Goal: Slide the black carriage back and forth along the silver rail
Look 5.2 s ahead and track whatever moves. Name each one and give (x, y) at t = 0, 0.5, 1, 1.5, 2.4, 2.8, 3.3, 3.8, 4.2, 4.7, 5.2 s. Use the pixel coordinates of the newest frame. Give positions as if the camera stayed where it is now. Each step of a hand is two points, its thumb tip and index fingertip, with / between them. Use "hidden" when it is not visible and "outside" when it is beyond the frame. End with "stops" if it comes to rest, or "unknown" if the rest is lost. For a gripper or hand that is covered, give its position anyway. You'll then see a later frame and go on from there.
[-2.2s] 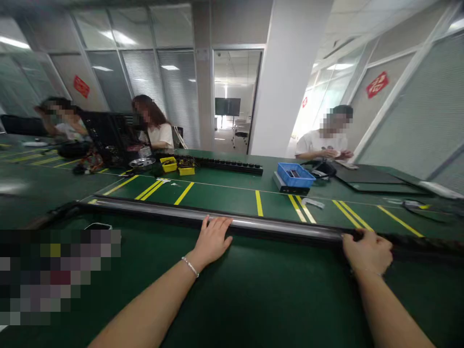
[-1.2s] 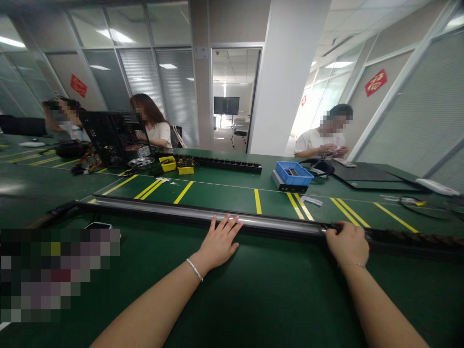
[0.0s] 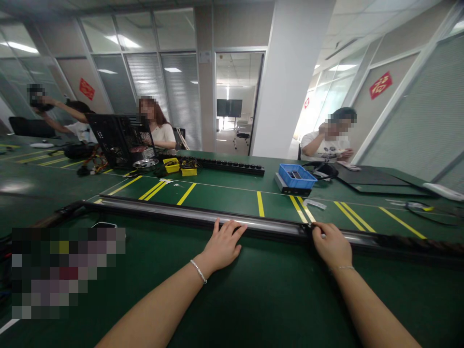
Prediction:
black rail carriage: (308, 229) (305, 230) (300, 230) (299, 229) (286, 227) (283, 227) (278, 226) (270, 225) (269, 224) (263, 224) (263, 223)
right hand: (317, 228)/(312, 225) (315, 229)/(310, 225) (309, 230)/(305, 224) (308, 229)/(304, 222) (293, 229)/(294, 221) (293, 232)/(292, 226) (288, 237)/(285, 226) (275, 241)/(274, 223) (277, 244)/(274, 223) (268, 246)/(266, 222) (266, 242)/(266, 222)

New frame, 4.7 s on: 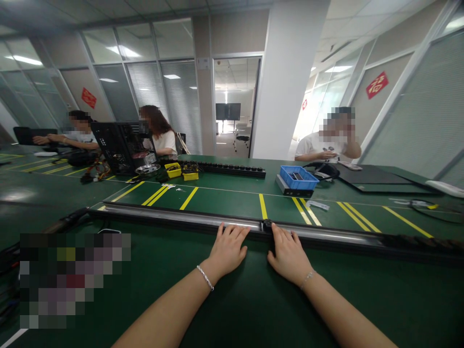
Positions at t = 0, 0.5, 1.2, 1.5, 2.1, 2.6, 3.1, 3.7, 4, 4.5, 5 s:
black rail carriage: (267, 226) (267, 226) (245, 222) (246, 222) (243, 222) (238, 221) (237, 222) (231, 222) (226, 221) (219, 220) (213, 220)
left hand: (247, 247)/(252, 229) (247, 247)/(251, 227) (244, 246)/(249, 226) (249, 245)/(252, 223) (250, 246)/(250, 226) (247, 245)/(244, 225) (245, 244)/(246, 224) (239, 240)/(239, 223) (236, 239)/(234, 221) (231, 238)/(227, 221) (227, 237)/(222, 221)
right hand: (273, 249)/(271, 225) (271, 244)/(270, 224) (253, 246)/(248, 222) (255, 245)/(250, 221) (256, 244)/(253, 228) stops

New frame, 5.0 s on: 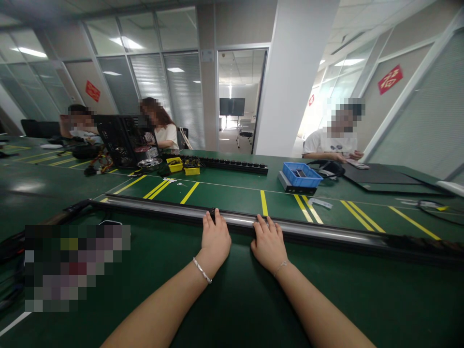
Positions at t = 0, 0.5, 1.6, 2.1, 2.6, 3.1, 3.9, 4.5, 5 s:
black rail carriage: (212, 215) (210, 214) (205, 214) (202, 213) (197, 213) (195, 213) (190, 212) (189, 212) (181, 211)
left hand: (226, 233)/(222, 216) (223, 232)/(217, 215) (220, 235)/(214, 215) (219, 234)/(211, 214) (213, 230)/(204, 214) (212, 229)/(202, 215) (209, 227)/(198, 215) (208, 227)/(196, 213) (203, 223)/(190, 213)

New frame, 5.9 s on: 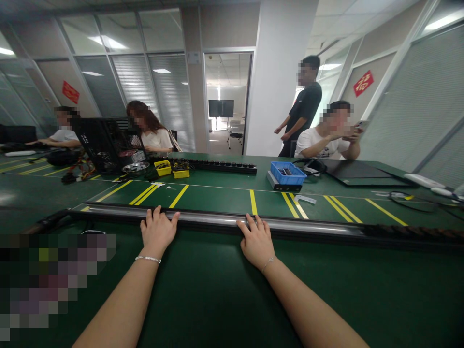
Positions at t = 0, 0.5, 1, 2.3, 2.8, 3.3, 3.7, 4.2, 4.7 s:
black rail carriage: (155, 215) (140, 213) (132, 212) (124, 209) stops
left hand: (177, 212)/(166, 214) (161, 207)/(151, 211) (152, 206)/(141, 210) (223, 229)/(221, 216) (222, 230)/(221, 216) stops

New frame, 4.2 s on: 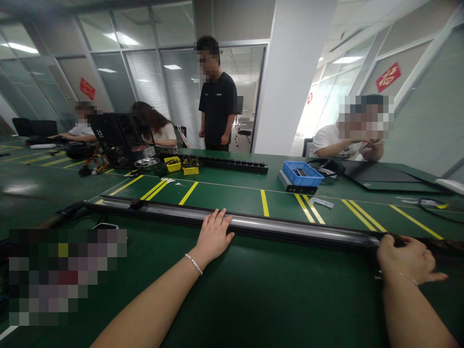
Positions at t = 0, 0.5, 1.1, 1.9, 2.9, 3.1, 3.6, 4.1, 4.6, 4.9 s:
black rail carriage: (395, 242) (394, 241) (388, 240) (383, 239) (362, 235) (361, 235) (349, 232) (344, 232) (335, 232) (332, 231)
right hand: (388, 234)/(396, 238) (383, 233)/(394, 240) (377, 232)/(389, 239) (370, 230)/(383, 238) (353, 229)/(358, 231) (350, 229)/(355, 231) (341, 228)/(345, 231) (335, 227)/(340, 230) (342, 228)/(334, 227) (340, 231)/(333, 226)

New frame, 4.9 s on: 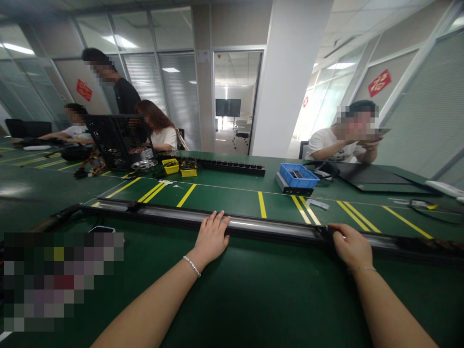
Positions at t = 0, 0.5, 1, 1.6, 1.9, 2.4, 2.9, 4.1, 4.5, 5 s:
black rail carriage: (326, 232) (318, 232) (311, 231) (307, 230) (306, 229) (301, 230) (297, 229) (290, 229) stops
right hand: (335, 231)/(328, 227) (328, 231)/(323, 225) (319, 230)/(318, 228) (320, 230)/(315, 227) (320, 230)/(312, 226) (313, 231)/(308, 226) (305, 231)/(303, 225) (299, 232)/(296, 223) (297, 231)/(292, 220) (290, 238)/(289, 217)

